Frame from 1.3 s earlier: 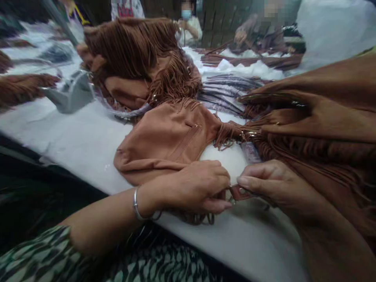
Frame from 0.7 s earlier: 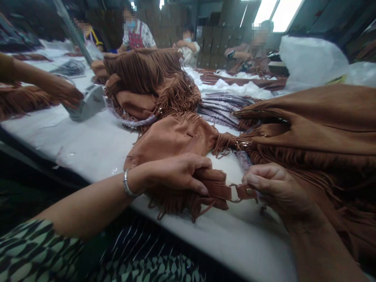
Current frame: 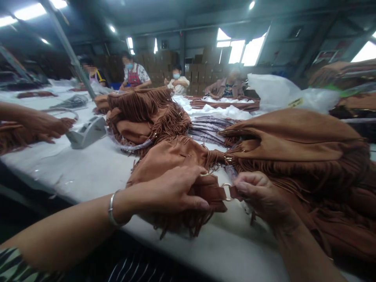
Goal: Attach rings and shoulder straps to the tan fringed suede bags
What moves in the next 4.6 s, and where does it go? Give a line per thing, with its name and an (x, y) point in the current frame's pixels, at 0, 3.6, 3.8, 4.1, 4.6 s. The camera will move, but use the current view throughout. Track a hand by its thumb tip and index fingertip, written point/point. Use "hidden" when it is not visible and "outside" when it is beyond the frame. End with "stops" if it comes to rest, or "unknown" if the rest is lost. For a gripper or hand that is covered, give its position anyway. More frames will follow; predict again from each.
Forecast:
tan fringed suede bag: (170, 172) (143, 88) stops
tan fringed suede bag: (297, 145) (199, 173) (189, 185) (183, 184) (173, 162)
left hand: (210, 203)/(210, 188) (210, 133)/(207, 131) (216, 162)/(215, 161) (197, 179)/(201, 179) (211, 186)/(206, 181)
right hand: (236, 184)/(239, 194) (293, 153)/(281, 160) (257, 164)/(255, 171) (241, 180)/(240, 188) (223, 138)/(227, 140)

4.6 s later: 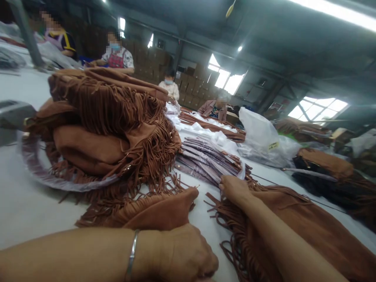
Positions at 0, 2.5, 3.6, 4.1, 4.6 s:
tan fringed suede bag: (147, 227) outside outside outside outside
plastic-wrapped shoulder strap: hidden outside hidden (227, 254) (215, 244)
left hand: outside/(199, 278) outside unknown
right hand: (219, 182)/(222, 184) outside unknown

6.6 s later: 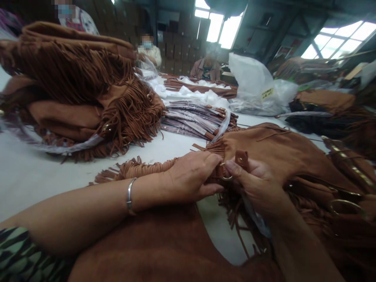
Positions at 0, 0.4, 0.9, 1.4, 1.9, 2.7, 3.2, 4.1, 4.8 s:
tan fringed suede bag: (150, 247) (153, 236) (150, 231) (152, 230) (152, 227) (153, 232) (152, 238) (148, 242) (147, 246)
plastic-wrapped shoulder strap: (254, 215) (254, 211) (242, 217) (249, 216) (251, 210) (262, 215) (261, 217) (253, 213) (253, 219)
gold metal ring: (226, 172) (229, 171) (222, 165) (224, 166) (222, 167) (224, 173) (224, 179) (223, 179) (223, 183)
left hand: (220, 186)/(221, 166) (215, 183)/(218, 173) (226, 182)/(219, 167) (224, 180)/(219, 169) (222, 182)/(217, 166) (228, 188)/(220, 173) (228, 196)/(216, 177) (224, 198)/(213, 181) (224, 200)/(222, 187)
right hand: (224, 162)/(226, 171) (229, 156)/(232, 173) (227, 153)/(228, 166) (226, 159)/(229, 169) (230, 160)/(228, 170) (234, 169)/(227, 170) (229, 168)/(224, 167) (225, 165)/(224, 167) (233, 172)/(230, 162)

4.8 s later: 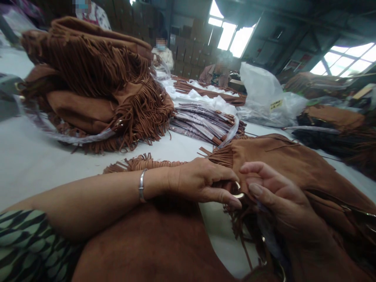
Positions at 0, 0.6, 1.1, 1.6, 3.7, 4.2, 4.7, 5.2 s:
tan fringed suede bag: (147, 247) (147, 245) (149, 244) (151, 239) (145, 210) (160, 196) (172, 185) (172, 185)
plastic-wrapped shoulder strap: (269, 231) (272, 235) (276, 235) (277, 231) (235, 208) (260, 204) (287, 199) (259, 158)
gold metal ring: (237, 190) (236, 192) (233, 185) (232, 176) hidden hidden hidden (193, 146)
left hand: (238, 208)/(234, 195) (235, 207)/(238, 189) (234, 199)/(231, 181) (230, 188)/(234, 169) (206, 134)/(197, 138) unknown
right hand: (248, 181)/(243, 171) (248, 185)/(249, 196) (246, 184)/(250, 199) (241, 181)/(242, 196) (227, 160)/(225, 162) unknown

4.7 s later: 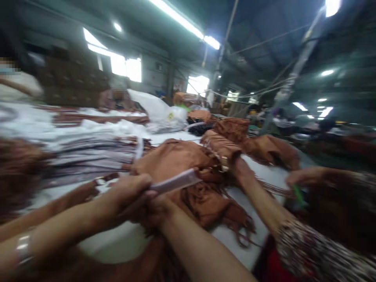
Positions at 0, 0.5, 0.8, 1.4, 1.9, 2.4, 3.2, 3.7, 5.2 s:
tan fringed suede bag: (82, 247) (82, 247) (82, 247) (82, 247) (82, 247) (82, 247) outside outside outside
plastic-wrapped shoulder strap: (162, 188) (134, 170) (137, 175) (135, 170) (149, 179) (113, 192) (128, 195) (84, 197) (88, 204)
gold metal ring: hidden hidden hidden (149, 224) hidden hidden (139, 209) (100, 204) (82, 218)
left hand: (162, 183)/(158, 189) (121, 180)/(121, 187) (124, 184)/(123, 190) (117, 175)/(123, 170) (145, 166)/(128, 185) (112, 195)/(110, 197) (134, 254)/(142, 224) (93, 231)/(115, 211) (63, 233)/(85, 226)

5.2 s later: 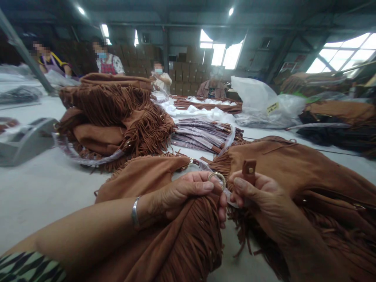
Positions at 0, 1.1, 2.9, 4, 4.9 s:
tan fringed suede bag: (159, 223) (147, 237) (152, 205) (145, 208) hidden
plastic-wrapped shoulder strap: (214, 172) (212, 180) (228, 180) (222, 182) hidden
gold metal ring: (217, 182) (227, 207) (217, 197) (224, 202) hidden
left hand: (214, 186)/(218, 189) (225, 208)/(225, 209) (215, 190)/(228, 208) (220, 201)/(223, 214) unknown
right hand: (236, 176)/(235, 183) (224, 197)/(227, 203) (224, 199)/(228, 201) (226, 205)/(229, 203) unknown

